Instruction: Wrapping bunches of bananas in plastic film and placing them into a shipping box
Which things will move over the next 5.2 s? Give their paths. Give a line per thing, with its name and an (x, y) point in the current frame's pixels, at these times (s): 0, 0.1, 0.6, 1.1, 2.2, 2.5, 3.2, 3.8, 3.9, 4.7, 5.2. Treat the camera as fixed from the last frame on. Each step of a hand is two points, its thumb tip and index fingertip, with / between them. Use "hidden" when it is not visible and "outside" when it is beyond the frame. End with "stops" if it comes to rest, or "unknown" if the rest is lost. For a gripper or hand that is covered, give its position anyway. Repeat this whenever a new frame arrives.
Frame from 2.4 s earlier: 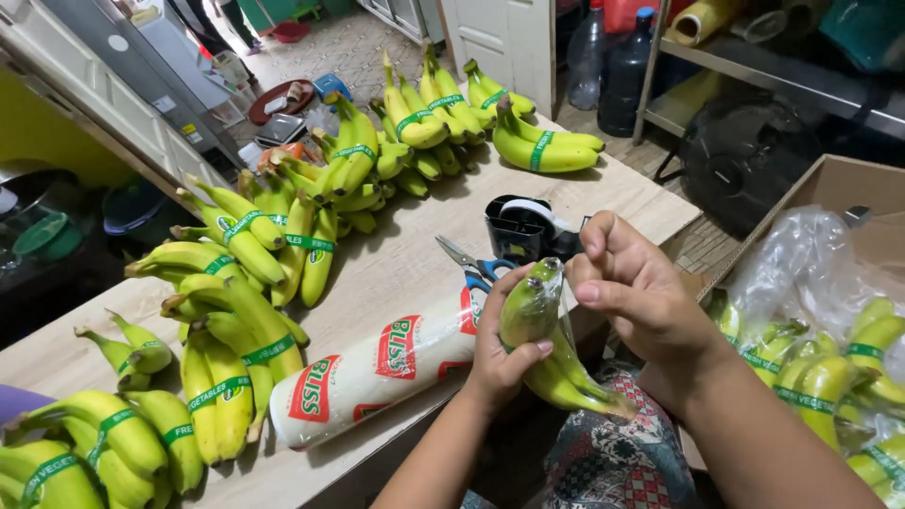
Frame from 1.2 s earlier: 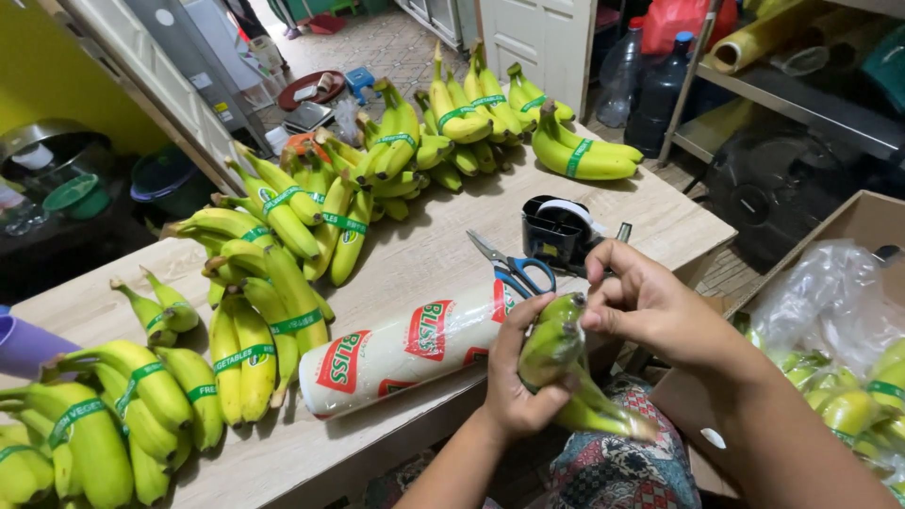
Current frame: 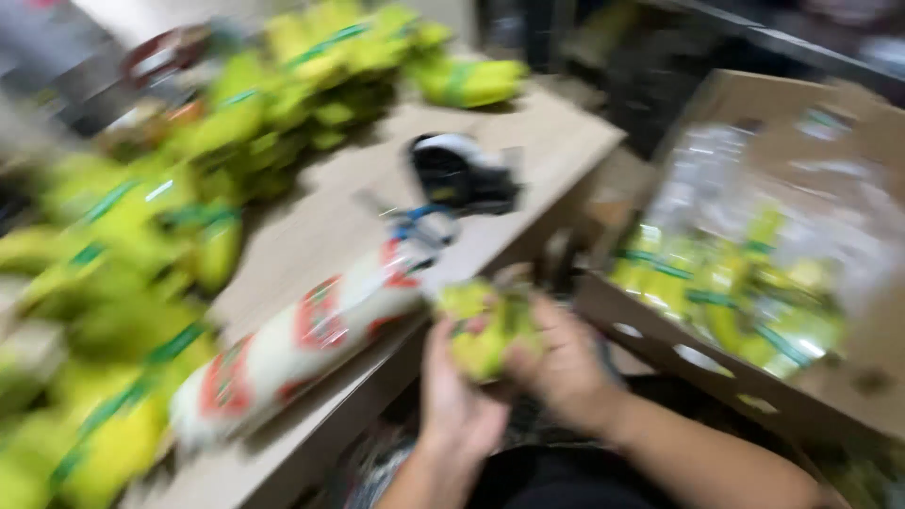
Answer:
film-wrapped banana bunch: (488, 329) (478, 332) (781, 222) (793, 247) hidden hidden hidden hidden hidden hidden hidden
banana bunch with green band: (163, 346) (163, 346) (163, 346) (163, 346) (163, 346) (163, 346) (192, 216) (357, 206) (350, 208) (297, 232) (297, 232)
Bliss plastic film roll: (300, 339) (300, 339) (300, 339) (300, 339) (300, 339) (300, 339) (315, 314) (324, 312) (324, 306) (305, 306) (289, 311)
left hand: (457, 313)/(482, 297) (427, 323)/(459, 295) (498, 407)/(506, 353) (346, 392)/(320, 368) (258, 458)/(219, 447) (256, 438)/(213, 443) (336, 350)/(259, 310) (335, 370)/(289, 294) (332, 363)/(287, 283) (330, 350)/(285, 277) (292, 287)/(282, 301)
right hand: (507, 356)/(491, 295) (478, 395)/(495, 314) (762, 252)/(806, 228) (808, 264)/(866, 243) (535, 106)/(536, 122) (203, 274)/(225, 272) (260, 205)/(221, 172) (385, 235)/(397, 194) (377, 232)/(377, 182) (324, 294)/(332, 290) (328, 250)/(337, 247)

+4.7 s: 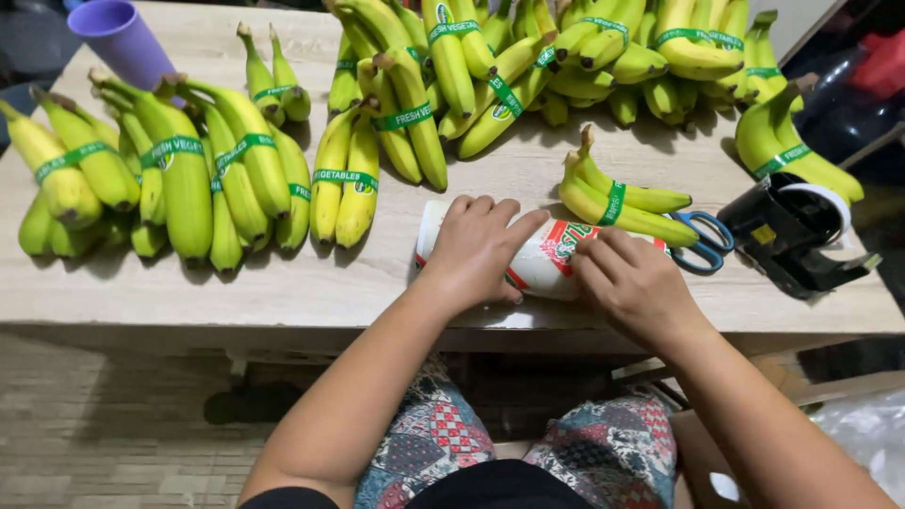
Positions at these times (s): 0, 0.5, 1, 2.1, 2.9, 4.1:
banana bunch with green band: (617, 202) (617, 202) (595, 190) (585, 200) (581, 215) (585, 220)
left hand: (511, 300)/(541, 216) (558, 234)/(537, 237) (532, 168)/(541, 190) (595, 110)/(568, 112) (574, 166)/(539, 188) (577, 152)/(541, 177)
right hand: (578, 263)/(583, 263) (596, 226)/(598, 227) (593, 227)/(594, 170) (552, 196)/(532, 185) (670, 178)/(641, 183) (622, 191)/(615, 166)

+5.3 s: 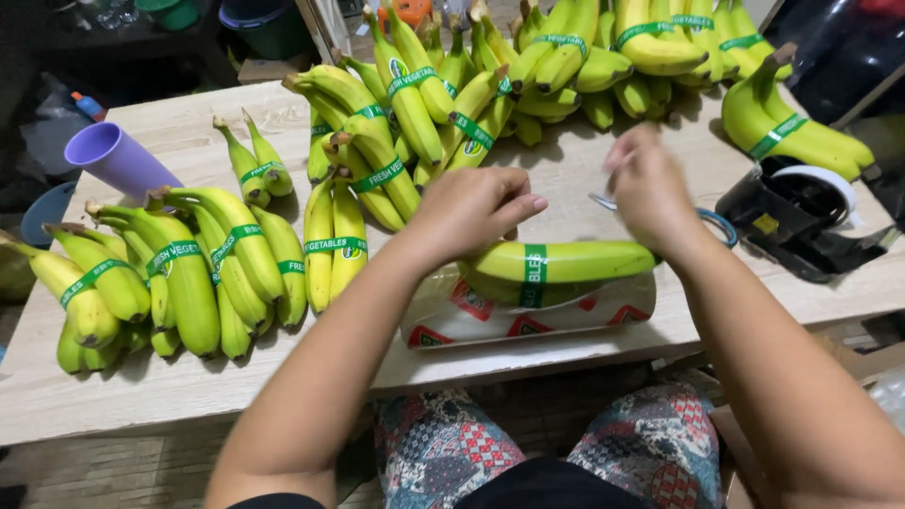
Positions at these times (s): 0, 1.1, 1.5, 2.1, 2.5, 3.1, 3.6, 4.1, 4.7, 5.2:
left hand: (539, 203)/(518, 225) (444, 274)/(440, 273) (437, 253)/(446, 242) (438, 263)/(426, 228) (424, 250)/(404, 222) (447, 262)/(457, 242) (440, 234)/(435, 233) (420, 224)/(412, 226) (431, 244)/(442, 226) (455, 234)/(467, 217)
right hand: (624, 163)/(612, 168) (590, 205)/(591, 207) (602, 199)/(592, 209) (600, 197)/(592, 207) (602, 197)/(593, 206) (622, 209)/(594, 201) (612, 206)/(591, 198) (617, 207)/(592, 203) stops

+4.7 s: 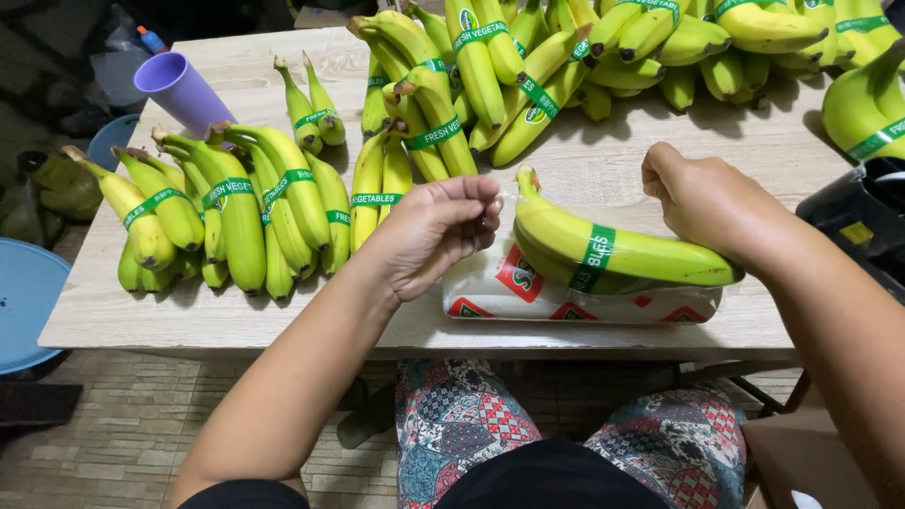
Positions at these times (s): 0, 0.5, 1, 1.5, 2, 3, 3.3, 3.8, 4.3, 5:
banana bunch with green band: (608, 254) (608, 254) (610, 258) (612, 259) (609, 254) (604, 255) (605, 258) (596, 255) (588, 274) (583, 276)
left hand: (482, 210)/(495, 192) (507, 203)/(521, 186) (510, 209)/(516, 208) (517, 204)/(518, 206) (521, 183)/(515, 196) (501, 139)/(513, 142) (506, 144)/(492, 166) (544, 123)/(539, 140) (514, 172)/(519, 187) (505, 122)/(488, 105)
right hand: (682, 194)/(656, 189) (685, 196)/(657, 191) (679, 196)/(656, 193) (681, 197)/(655, 193) (683, 197)/(657, 191) (680, 206)/(658, 197) (675, 212)/(651, 201) (614, 242)/(651, 210) (678, 228)/(666, 235) (659, 253)/(646, 221)

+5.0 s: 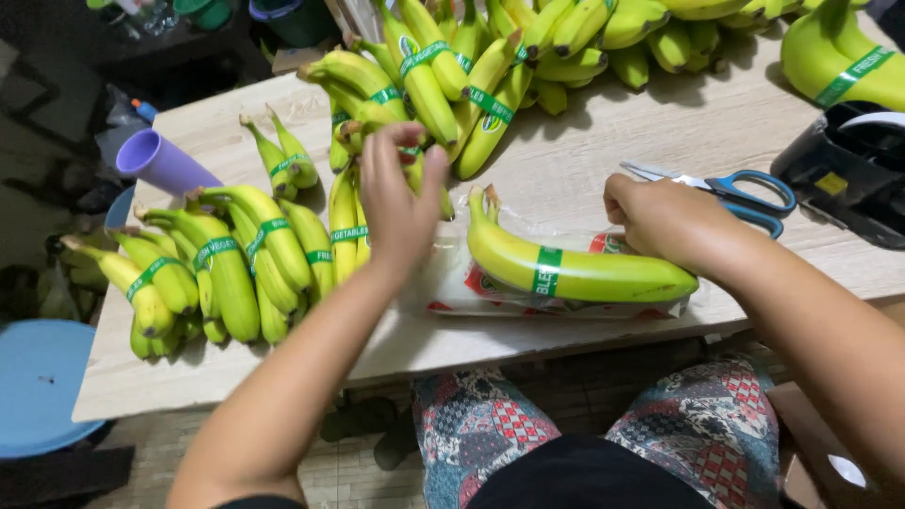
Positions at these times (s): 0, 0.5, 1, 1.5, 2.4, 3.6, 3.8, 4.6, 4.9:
banana bunch with green band: (563, 271) (577, 276) (577, 215) (541, 164) (546, 133) (511, 228) (516, 209) (578, 208) (558, 190)
Bliss plastic film roll: (549, 296) (549, 296) (549, 296) (559, 262) (556, 274) (538, 278) stops
left hand: (441, 144)/(425, 129) (578, 324)/(563, 258) (583, 244)/(554, 200) (587, 144)/(560, 166) (576, 82)/(572, 120) (528, 163)/(555, 207) (520, 151)/(559, 199) (566, 183)/(574, 136) (524, 244)/(548, 154)
right hand: (631, 237)/(615, 206) (614, 231)/(601, 209) (629, 221)/(609, 217) (637, 269)/(665, 189) (590, 208)/(581, 197) (564, 238)/(516, 176) (575, 226)/(533, 165) (554, 199)/(552, 179) (717, 200)/(726, 168)

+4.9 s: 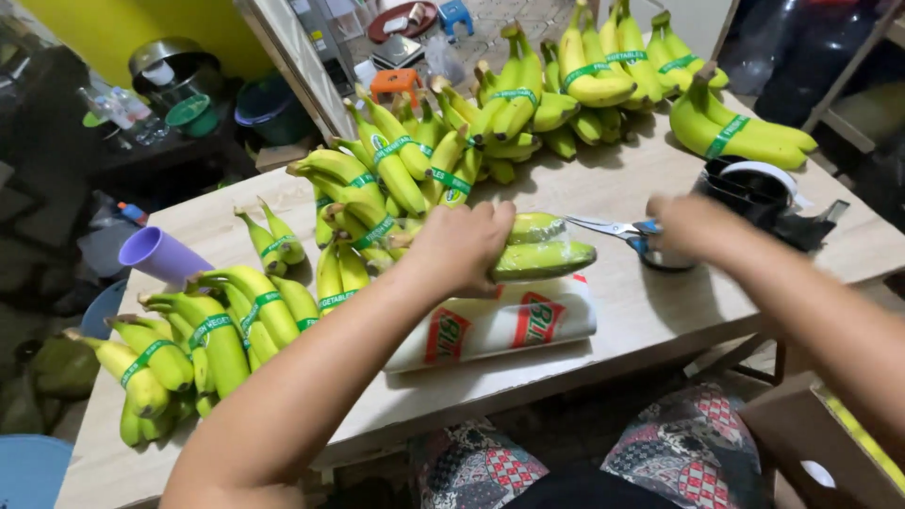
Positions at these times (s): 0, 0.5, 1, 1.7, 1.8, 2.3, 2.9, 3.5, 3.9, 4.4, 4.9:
banana bunch with green band: (512, 247) (510, 240) (508, 235) (505, 230) (505, 229) (505, 223) (509, 220) (516, 187) (506, 182) (548, 321) (574, 347)
blue-handled scissors: (633, 235) (643, 244) (698, 298) (590, 283) (583, 281) (584, 279) (565, 278) (455, 297) (590, 221) (621, 253) (621, 253)
left hand: (490, 296)/(499, 219) (478, 282)/(495, 207) (480, 275)/(494, 203) (479, 275)/(491, 202) (484, 280)/(492, 201) (492, 284)/(492, 191) (502, 289)/(494, 193) (510, 264)/(500, 161) (545, 259)/(504, 162) (597, 349)/(568, 287) (633, 367)/(582, 318)
right hand: (648, 244)/(650, 217) (658, 278)/(669, 248) (737, 326)/(706, 272) (622, 298)/(596, 261) (617, 297)/(593, 261) (618, 304)/(602, 258) (593, 299)/(574, 255) (449, 307)/(434, 274) (593, 239)/(605, 224) (612, 245)/(602, 242) (609, 261)/(605, 280)

